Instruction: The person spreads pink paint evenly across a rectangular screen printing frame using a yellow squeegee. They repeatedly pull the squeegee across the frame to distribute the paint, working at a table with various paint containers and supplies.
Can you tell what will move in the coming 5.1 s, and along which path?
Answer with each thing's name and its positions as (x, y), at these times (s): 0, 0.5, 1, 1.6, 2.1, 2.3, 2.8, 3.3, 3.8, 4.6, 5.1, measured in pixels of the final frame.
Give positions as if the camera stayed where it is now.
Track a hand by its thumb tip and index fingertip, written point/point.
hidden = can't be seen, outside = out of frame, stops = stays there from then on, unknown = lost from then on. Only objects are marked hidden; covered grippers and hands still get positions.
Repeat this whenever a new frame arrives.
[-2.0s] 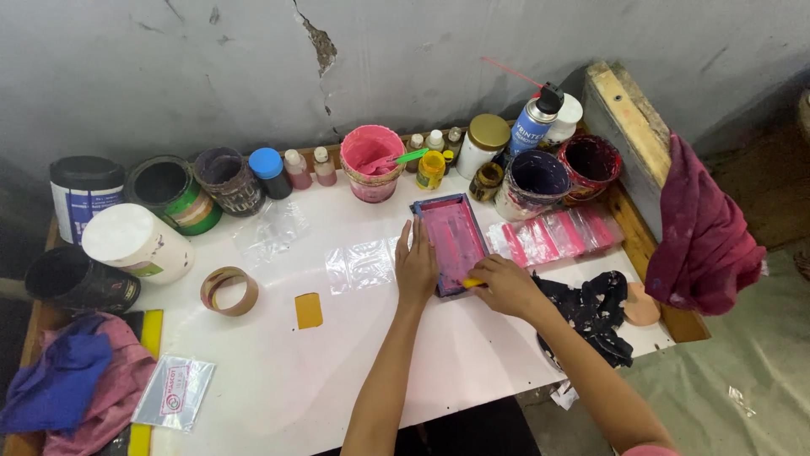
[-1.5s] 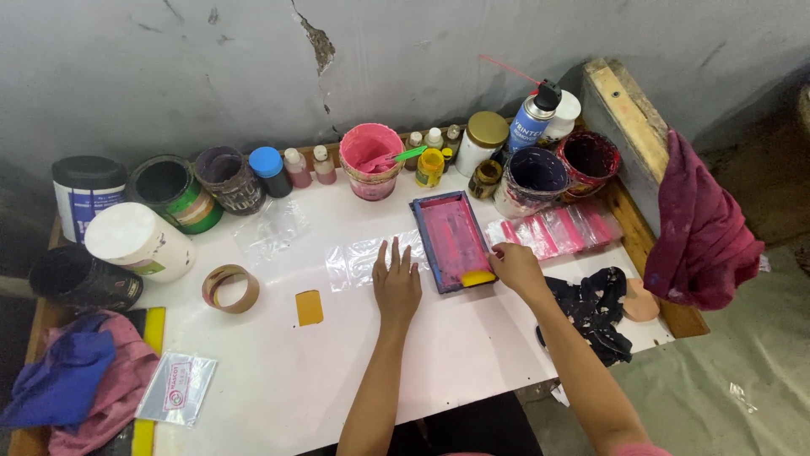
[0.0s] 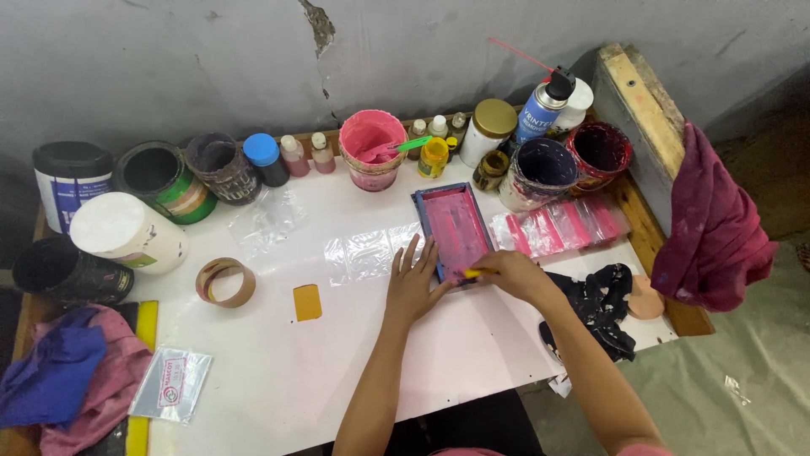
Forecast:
small yellow squeegee: (475, 272) (469, 225) (447, 227) (443, 218) (445, 210) (445, 209) (462, 229) (457, 237) (454, 228) (446, 214) (453, 246)
left hand: (458, 282)/(437, 245) (437, 252)/(421, 227) (435, 238)/(430, 217) stops
right hand: (480, 278)/(472, 269) (464, 233)/(468, 229) (450, 236)/(452, 234) (444, 225)/(447, 221) (440, 216)/(446, 216) (442, 216)/(450, 216) (458, 237)/(464, 235) (459, 247)/(462, 243) (451, 233)/(455, 232) (448, 215)/(445, 213) (462, 244)/(457, 246)

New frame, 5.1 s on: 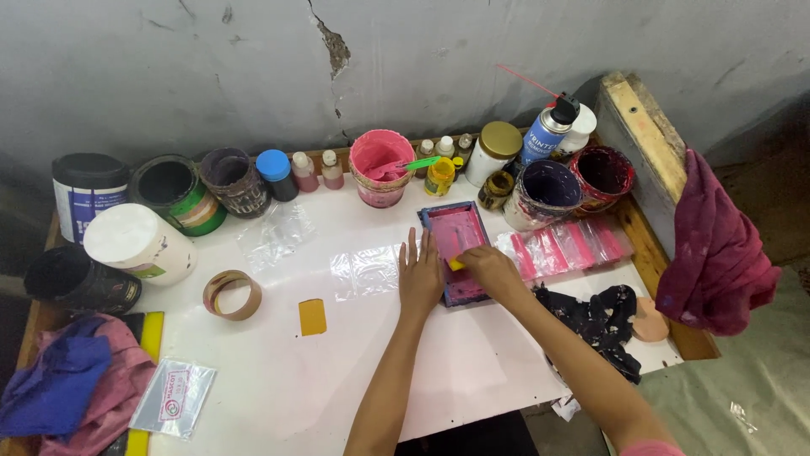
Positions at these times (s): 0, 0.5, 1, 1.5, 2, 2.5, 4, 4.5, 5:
small yellow squeegee: (457, 263) (468, 253) (459, 231) (471, 268) (479, 279) (464, 247) (449, 219) (454, 256) (458, 226)
right hand: (466, 262)/(461, 264) (479, 256)/(471, 257) (465, 230)/(459, 230) (478, 270)/(473, 269) (485, 282)/(479, 279) (463, 256)/(470, 255) (452, 224)/(445, 217) (459, 255)/(453, 254) (462, 229)/(457, 227)

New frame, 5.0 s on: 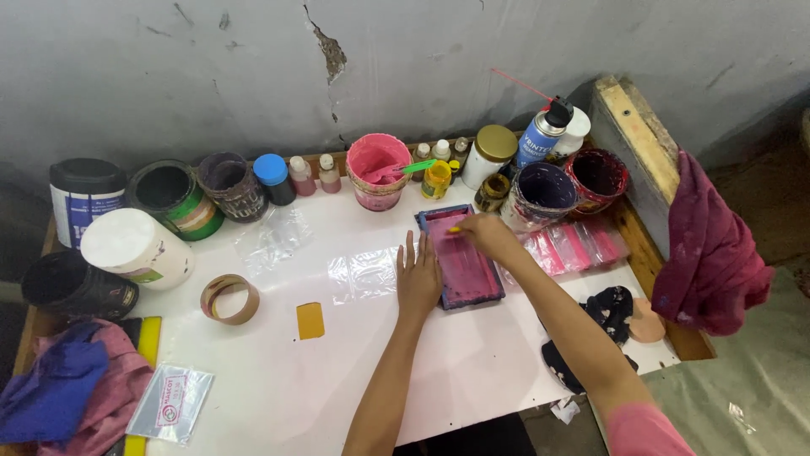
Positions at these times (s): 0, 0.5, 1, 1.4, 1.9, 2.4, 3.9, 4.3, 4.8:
small yellow squeegee: (456, 229) (461, 239) (482, 281) (476, 254) (455, 261) (450, 253) (461, 268) (473, 287) (497, 296)
right hand: (460, 232)/(455, 230) (464, 243)/(458, 242) (483, 283)/(475, 282) (471, 265)/(475, 265) (450, 272)/(458, 273) (448, 261)/(455, 265) (465, 269)/(461, 269) (475, 289)/(472, 289) (480, 303)/(475, 283)

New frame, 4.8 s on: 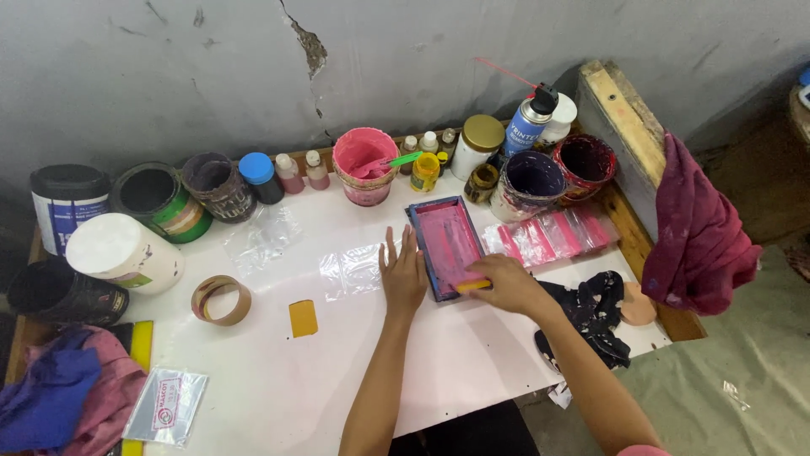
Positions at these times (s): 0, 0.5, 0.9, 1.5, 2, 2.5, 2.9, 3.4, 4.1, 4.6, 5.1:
blue screen printing frame with pink paint: (449, 248) (450, 247) (451, 247) (452, 247) (452, 245) (452, 245) (453, 243) (416, 253) (408, 264) (414, 261) (414, 257)
left hand: (420, 252)/(414, 229) (414, 267)/(403, 250) (414, 268)/(403, 249) (414, 269)/(402, 250) (415, 269)/(401, 249) (414, 270)/(401, 250) (414, 268)/(399, 248) (391, 274)/(387, 265) (388, 292)/(377, 275) (394, 283)/(385, 269) (396, 278)/(386, 262)
right hand: (471, 294)/(465, 274) (481, 263)/(487, 259) (480, 262)/(486, 259) (480, 260)/(486, 257) (482, 257)/(487, 254) (483, 257)/(487, 255) (485, 256)/(488, 253) (451, 269)/(453, 266) (469, 272)/(464, 258) stops

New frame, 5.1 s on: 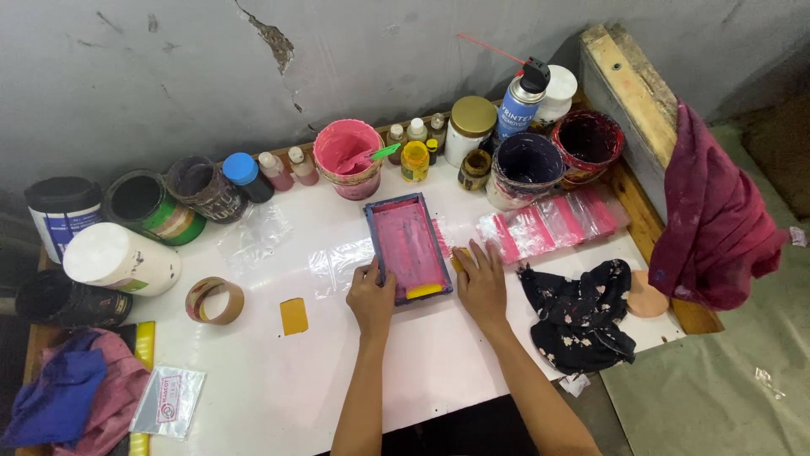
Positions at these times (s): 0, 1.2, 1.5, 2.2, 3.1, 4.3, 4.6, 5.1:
left hand: (387, 273)/(376, 256) (390, 273)/(378, 257) (390, 273)/(379, 257) (393, 275)/(380, 260) (428, 318)/(391, 255) (420, 303)/(391, 257) stops

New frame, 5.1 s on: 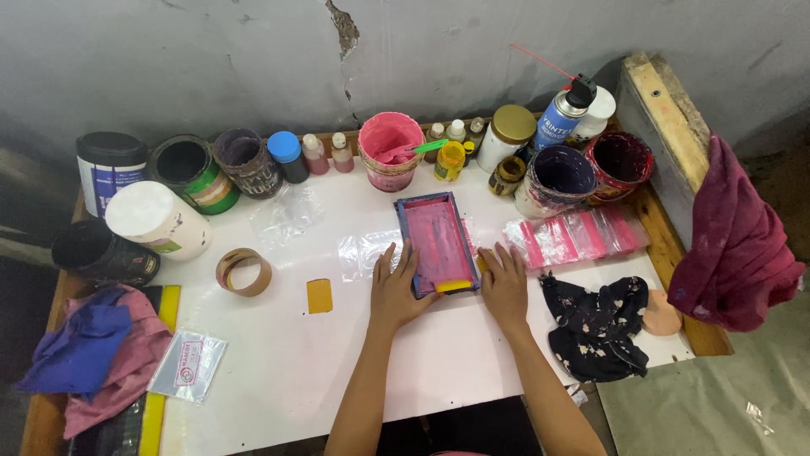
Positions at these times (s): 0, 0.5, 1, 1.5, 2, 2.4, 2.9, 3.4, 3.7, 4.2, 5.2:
small yellow squeegee: (454, 285) (452, 287) (443, 279) (443, 241) (425, 254) (428, 235) (429, 229) (426, 226) (439, 218) (429, 223) (430, 240)
left hand: (444, 296)/(419, 250) (439, 299)/(418, 250) (444, 299)/(416, 250) (443, 299)/(412, 246) (442, 300)/(404, 243) (444, 299)/(403, 243) (443, 298)/(407, 243) (443, 297)/(414, 249) stops
right hand: (490, 271)/(481, 251) (455, 298)/(450, 279) (448, 280)/(446, 278) (450, 247)/(450, 247) (429, 264)/(434, 262) (432, 245)/(438, 245) (431, 238)/(437, 234) (431, 235)/(435, 233) (440, 224)/(445, 225) (435, 230)/(434, 225) (440, 239)/(433, 239)

